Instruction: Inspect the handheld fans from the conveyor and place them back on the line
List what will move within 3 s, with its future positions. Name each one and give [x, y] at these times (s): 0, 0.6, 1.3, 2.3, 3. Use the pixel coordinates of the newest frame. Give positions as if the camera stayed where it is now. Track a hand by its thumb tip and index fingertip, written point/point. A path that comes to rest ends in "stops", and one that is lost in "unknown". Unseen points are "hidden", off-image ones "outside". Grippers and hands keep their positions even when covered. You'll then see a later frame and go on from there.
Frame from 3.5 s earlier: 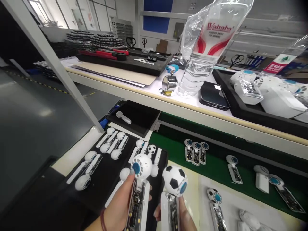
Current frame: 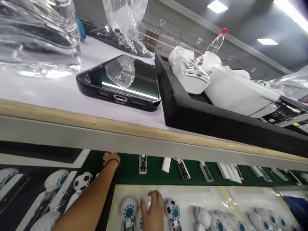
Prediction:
white handheld fan: [143, 164] [130, 170] hidden hidden hidden
white handheld fan: [143, 218] hidden hidden hidden outside
right hand: [142, 198]/[146, 193] [131, 171]/[131, 170] unknown

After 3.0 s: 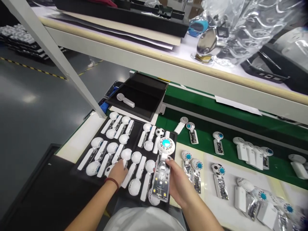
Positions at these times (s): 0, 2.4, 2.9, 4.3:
white handheld fan: [163, 169] hidden [147, 177] [147, 177]
white handheld fan: [181, 125] [183, 122] [223, 177] [233, 203]
white handheld fan: hidden hidden [184, 174] [197, 194]
left hand: [127, 166]/[126, 164] [155, 157]/[158, 148] [190, 171]/[184, 169] [196, 185]/[190, 169]
right hand: [166, 158]/[161, 150] [181, 123]/[180, 122] [236, 183]/[224, 160] [238, 176]/[209, 166]

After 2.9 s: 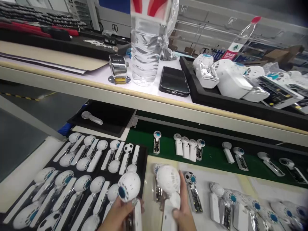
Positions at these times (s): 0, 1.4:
white handheld fan: [169, 196] outside
white handheld fan: [131, 200] [128, 230]
left hand: [134, 196]/[136, 192] [124, 219]/[132, 194]
right hand: [172, 203]/[178, 173] [171, 194]/[154, 186]

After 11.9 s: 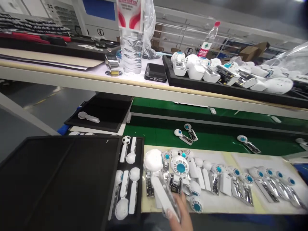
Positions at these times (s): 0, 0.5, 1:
white handheld fan: [160, 180] [164, 164] [158, 150]
white handheld fan: [179, 175] [174, 161] [170, 149]

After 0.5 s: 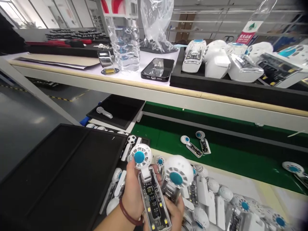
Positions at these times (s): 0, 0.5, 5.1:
white handheld fan: [148, 186] [145, 166] hidden
white handheld fan: [169, 182] [166, 165] hidden
left hand: [137, 156]/[154, 159] [138, 136]/[152, 145] [110, 147]/[114, 143]

